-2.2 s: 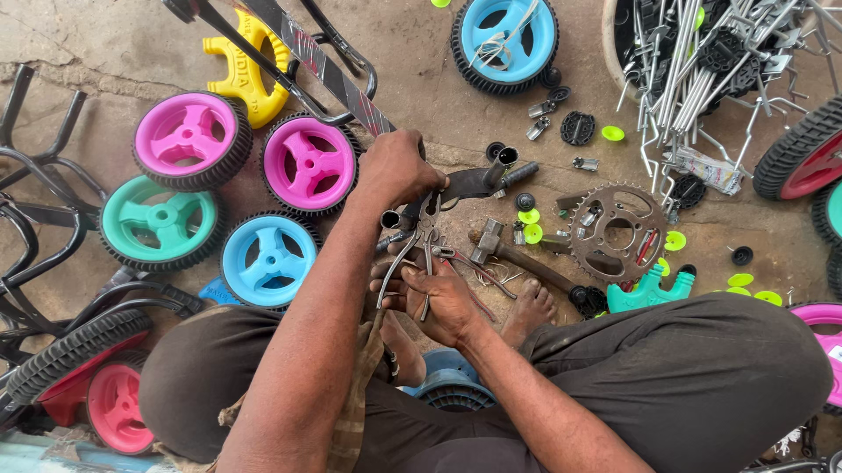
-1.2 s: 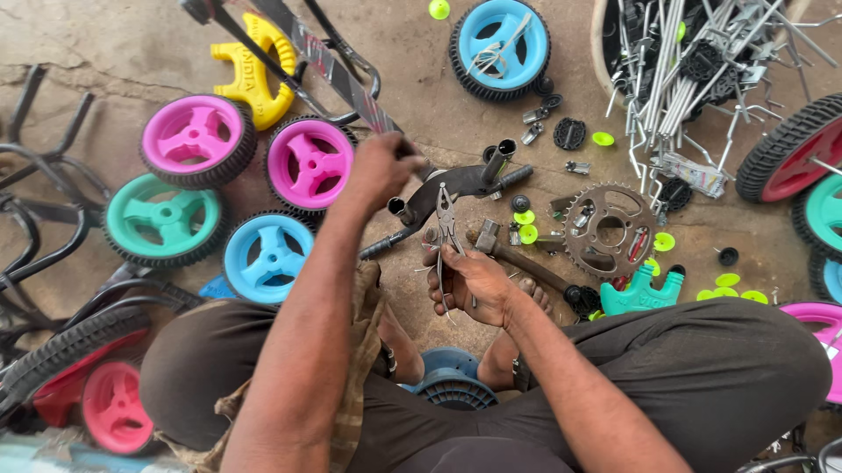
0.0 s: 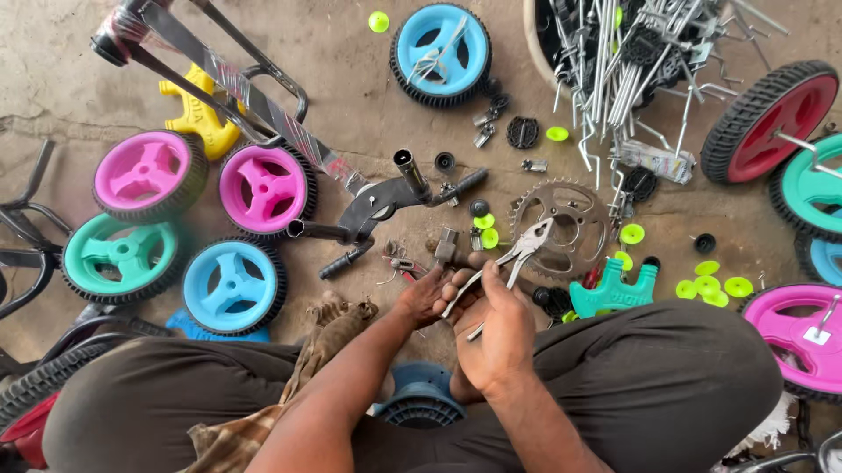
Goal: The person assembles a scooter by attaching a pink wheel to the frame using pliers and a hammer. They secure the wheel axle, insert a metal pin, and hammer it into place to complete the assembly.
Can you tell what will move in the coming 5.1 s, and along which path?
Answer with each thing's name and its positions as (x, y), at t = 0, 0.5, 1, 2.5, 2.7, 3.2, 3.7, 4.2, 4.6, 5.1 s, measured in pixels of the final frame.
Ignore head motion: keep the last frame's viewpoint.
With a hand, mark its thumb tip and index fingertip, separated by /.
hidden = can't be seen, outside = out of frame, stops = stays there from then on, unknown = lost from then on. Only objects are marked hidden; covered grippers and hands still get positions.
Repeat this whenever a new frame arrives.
silver combination pliers: (517, 258) (529, 247) (591, 235) (523, 219) (508, 221) (457, 237) (384, 240) (383, 233) (381, 229) (391, 232)
red-handled pincers: (410, 269) (389, 260) (361, 248) (397, 113) (405, 112) (427, 100) (435, 103) (435, 102) (440, 102) (445, 102)
left hand: (455, 300)/(475, 281) (463, 300)/(458, 283) (380, 277)/(376, 281) (407, 68)/(432, 105) (423, 80)/(442, 120) (446, 85)/(453, 129) (460, 102)/(471, 104) (461, 141)/(468, 109) (461, 144)/(468, 112) (459, 139)/(458, 117)
right hand: (496, 261)/(475, 257) (506, 256)/(483, 252) (553, 250)/(530, 232) (493, 245)/(478, 231) (478, 250)/(463, 238) (434, 271)/(426, 251) (387, 278)/(377, 268) (390, 267)/(377, 259) (387, 260)/(375, 261) (396, 260)/(376, 263)

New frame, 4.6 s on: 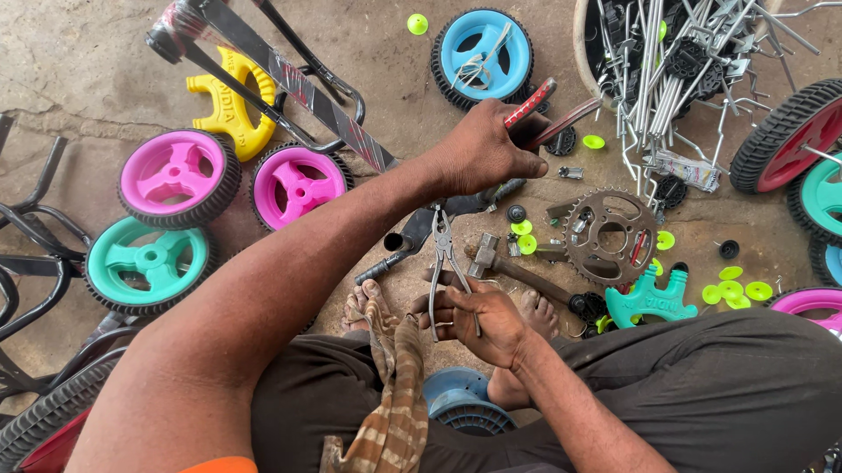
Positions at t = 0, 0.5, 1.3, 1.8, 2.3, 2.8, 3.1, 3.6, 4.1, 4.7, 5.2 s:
silver combination pliers: (443, 251) (451, 254) (445, 264) (442, 257) (447, 246) (470, 252) (470, 252) (484, 242) (464, 265) (445, 256) (481, 250)
red-handled pincers: (522, 131) (535, 133) (529, 130) (532, 120) (470, 121) (521, 136) (521, 135) (524, 144) stops
left hand: (543, 173)/(545, 140) (544, 169)/(539, 146) (548, 171)/(551, 133) (541, 166)/(545, 135) (516, 155)/(516, 130) (538, 168)/(526, 160) (541, 171)/(534, 150) (543, 175)/(546, 146) (541, 172)/(549, 137) (540, 173)/(545, 142) (534, 177)/(540, 152)
right hand: (452, 283)/(435, 282) (457, 282)/(434, 283) (455, 302)/(440, 294) (449, 282)/(440, 284) (454, 272)/(441, 279) (485, 271)/(478, 282) (486, 270)/(466, 280) (506, 257)/(497, 264) (480, 297)/(463, 292) (452, 287)/(437, 285) (499, 252)/(489, 277)

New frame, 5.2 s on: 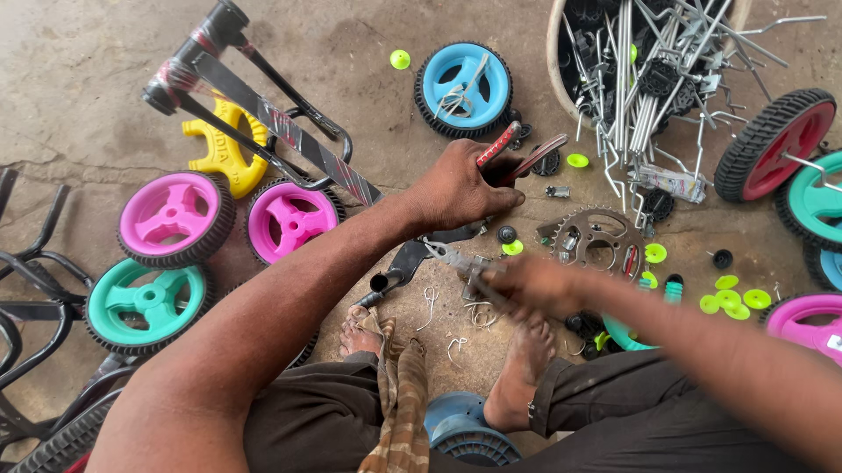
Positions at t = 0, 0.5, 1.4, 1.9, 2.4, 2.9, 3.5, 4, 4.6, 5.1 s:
silver combination pliers: (470, 269) (467, 293) (505, 282) (492, 279) (473, 291) (459, 282) (436, 269) (430, 262) (430, 261) (431, 272)
red-handled pincers: (504, 163) (493, 140) (298, 240) stops
black metal scooter frame: (337, 169) (337, 169) (337, 169) (358, 172) (346, 166) (343, 163) (336, 151) stops
left hand: (513, 198)/(517, 174) (504, 140)/(493, 165) (384, 226)/(378, 212) (422, 247)/(436, 234) (435, 243)/(425, 231) (411, 229)/(414, 219) (415, 239)/(416, 218) stops
right hand: (487, 271)/(479, 295) (488, 322)/(486, 323) (481, 316)/(478, 305) (473, 320)/(468, 305) (461, 329)/(454, 315) (484, 343)/(433, 301) (456, 323)/(401, 291) (442, 288)/(393, 291) (445, 282)/(399, 301) (423, 316)/(409, 322)

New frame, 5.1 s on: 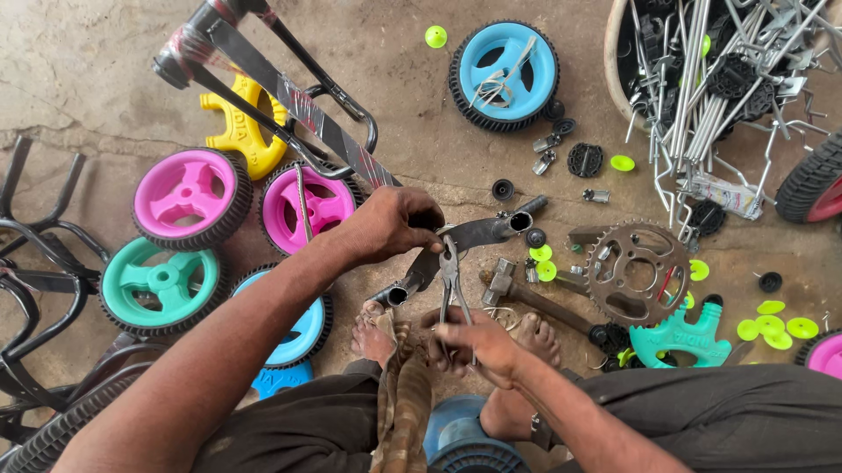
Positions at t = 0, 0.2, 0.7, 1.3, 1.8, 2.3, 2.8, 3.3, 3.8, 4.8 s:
silver combination pliers: (451, 280) (449, 278) (441, 279) (447, 279) (448, 284) (448, 278) (447, 278) (498, 296) (509, 300) (477, 270)
black metal scooter frame: (350, 152) (348, 148) (345, 145) (349, 149) (342, 154) (323, 135) (321, 137) (329, 136) (357, 164) (337, 152)
left hand: (437, 248)/(437, 222) (435, 252)/(438, 221) (431, 251)/(437, 219) (437, 251)/(436, 221) (436, 254)/(439, 199) (397, 267)/(401, 220) (429, 301)/(416, 286) (405, 309)/(409, 258) (437, 254)/(421, 243) (441, 263)/(417, 250)
right hand: (439, 328)/(424, 330) (450, 351)/(418, 314) (450, 362)/(394, 309) (459, 303)/(407, 315) (465, 306)/(418, 325) (461, 325)/(419, 326) (473, 333)/(437, 319) (492, 346)/(476, 321) (501, 353)/(491, 324) (536, 297)/(479, 300)

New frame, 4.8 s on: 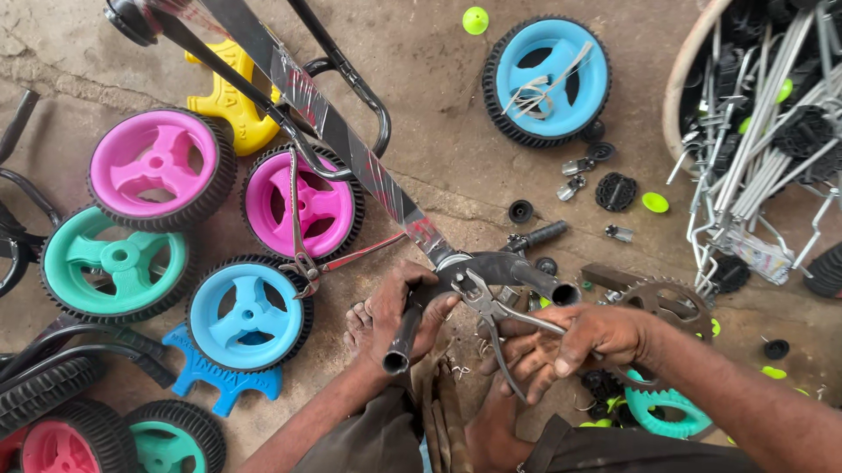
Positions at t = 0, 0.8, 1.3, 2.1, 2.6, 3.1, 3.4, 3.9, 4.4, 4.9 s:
silver combination pliers: (495, 315) (499, 302) (503, 314) (496, 319) (491, 315) (479, 320) (477, 323) (501, 365) (479, 340) (466, 334)
black metal scooter frame: (358, 160) (363, 157) (365, 159) (383, 164) (381, 164) (375, 167) (380, 168) stops
left hand: (456, 301)/(430, 281) (467, 301)/(431, 275) (465, 300)/(437, 277) (472, 306)/(449, 277) (471, 305)/(447, 278) (469, 303)/(446, 276) (466, 300)/(444, 274) (463, 305)/(458, 267) (464, 303)/(458, 281) (471, 311)/(460, 266)
right hand: (562, 367)/(489, 343) (544, 316)/(504, 347) (548, 336)/(499, 325) (537, 361)/(479, 338) (528, 354)/(473, 349) (506, 341)/(453, 354) (496, 346)/(452, 359) (515, 411)/(480, 383) (489, 389)/(455, 357) (477, 373)/(440, 343)

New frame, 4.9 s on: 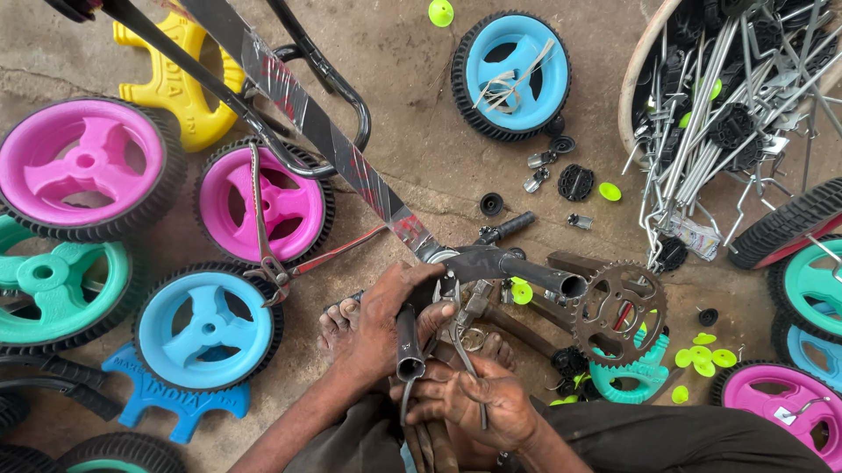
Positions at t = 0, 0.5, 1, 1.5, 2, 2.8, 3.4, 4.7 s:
silver combination pliers: (447, 334) (495, 352) (510, 335) (494, 306) outside outside outside hidden
black metal scooter frame: (349, 163) (359, 155) (365, 158) (384, 155) stops
left hand: (453, 310)/(439, 265) (450, 311)/(429, 283) (410, 329)/(383, 279) (367, 447)/(339, 409) outside outside outside outside
right hand: (464, 373)/(419, 344) (502, 397)/(465, 362) (500, 358)/(486, 349) (478, 334)/(470, 335) outside outside/(798, 460) (535, 405)/(538, 401) outside

